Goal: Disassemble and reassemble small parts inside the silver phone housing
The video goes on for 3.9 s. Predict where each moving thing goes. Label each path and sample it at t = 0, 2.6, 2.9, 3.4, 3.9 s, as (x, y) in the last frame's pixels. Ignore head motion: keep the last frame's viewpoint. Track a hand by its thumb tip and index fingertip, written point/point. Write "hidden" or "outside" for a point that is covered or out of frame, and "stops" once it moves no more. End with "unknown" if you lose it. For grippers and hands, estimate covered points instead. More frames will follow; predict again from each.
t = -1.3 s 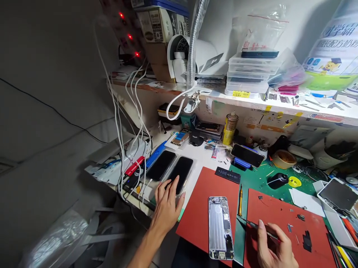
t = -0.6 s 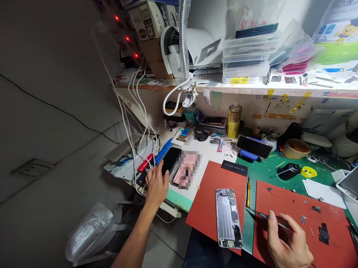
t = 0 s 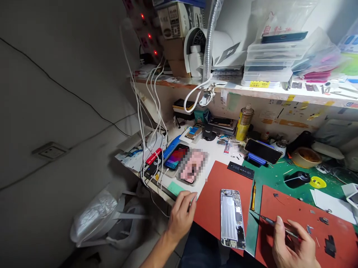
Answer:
silver screwdriver with red cap: (274, 223) (262, 215) (260, 206) (256, 210) (256, 210)
right hand: (279, 215)/(290, 220) (266, 221)/(261, 216) (263, 214)/(258, 216) (255, 243)/(250, 237) (247, 233)/(244, 241)

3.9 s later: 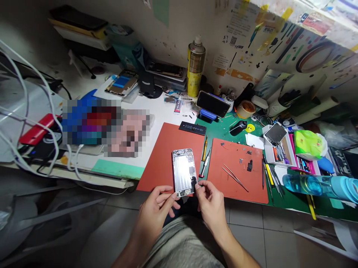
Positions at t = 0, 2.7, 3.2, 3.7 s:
silver phone housing: (184, 173) hidden hidden (176, 164)
right hand: (196, 184)/(195, 189) (256, 168)/(251, 169) (259, 169)/(252, 174) (257, 176)/(252, 180)

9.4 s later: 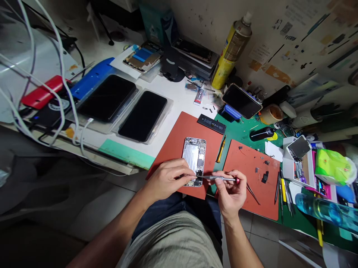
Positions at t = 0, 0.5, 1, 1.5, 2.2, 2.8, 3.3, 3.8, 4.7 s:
silver screwdriver with red cap: (220, 178) (221, 179) (223, 194) (215, 192) (202, 190) (208, 190) (213, 189) (217, 188) (208, 188)
left hand: (193, 175)/(195, 178) (195, 181)/(196, 177) (190, 185)/(198, 188) (192, 186)/(198, 186) (193, 188)/(195, 188) unknown
right hand: (218, 179)/(229, 176) (221, 179)/(232, 175) (221, 196)/(232, 189) (214, 194)/(220, 186) (209, 195)/(201, 187) (205, 186)/(206, 190) (202, 185)/(200, 188) (203, 189)/(204, 189) (209, 185)/(203, 190)

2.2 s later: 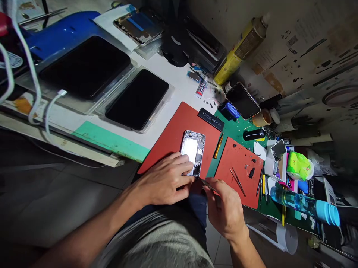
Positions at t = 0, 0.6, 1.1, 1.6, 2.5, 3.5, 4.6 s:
silver screwdriver with red cap: (210, 185) (232, 188) (245, 190) (255, 190) (239, 185) (263, 196) (245, 166)
right hand: (210, 190)/(205, 182) (206, 181)/(206, 185) (204, 180)/(201, 183) (206, 184)/(206, 184) (211, 180)/(206, 185) (217, 182)/(215, 191) (216, 165)/(214, 163)

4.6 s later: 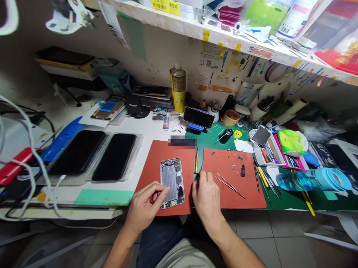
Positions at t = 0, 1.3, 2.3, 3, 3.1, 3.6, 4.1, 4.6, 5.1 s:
silver screwdriver with red cap: (200, 173) (192, 185) stops
small dark phone part: (213, 153) (215, 151) (172, 157) (170, 157) (170, 157) (170, 157) (165, 160) stops
left hand: (166, 189)/(165, 196) (167, 189)/(165, 198) (167, 189)/(166, 197) (160, 173)/(165, 167) (161, 174)/(167, 164) (163, 174)/(168, 162) (161, 176)/(168, 165) stops
right hand: (201, 180)/(198, 179) (213, 154)/(216, 153) (172, 154)/(174, 156) (174, 156)/(168, 159) (175, 155)/(168, 159) (177, 156)/(172, 161) (171, 157)/(167, 161) (169, 160)/(164, 165) (169, 161)/(164, 164)

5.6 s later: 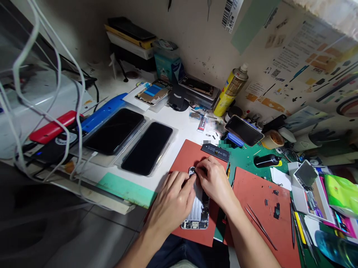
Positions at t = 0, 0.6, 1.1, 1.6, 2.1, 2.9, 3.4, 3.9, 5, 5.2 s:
small dark phone part: (195, 169) (195, 169) (197, 168) (198, 168) (198, 169) (197, 166) (199, 167) (197, 166) (215, 165) (215, 165)
right hand: (198, 168)/(194, 171) (199, 167)/(194, 169) (202, 166)/(196, 167) (203, 167)/(196, 168) (202, 168)/(196, 169) (201, 168)/(193, 165) (198, 171)/(194, 167) (203, 163)/(199, 165) (239, 165)/(234, 169) (238, 204)/(233, 207)

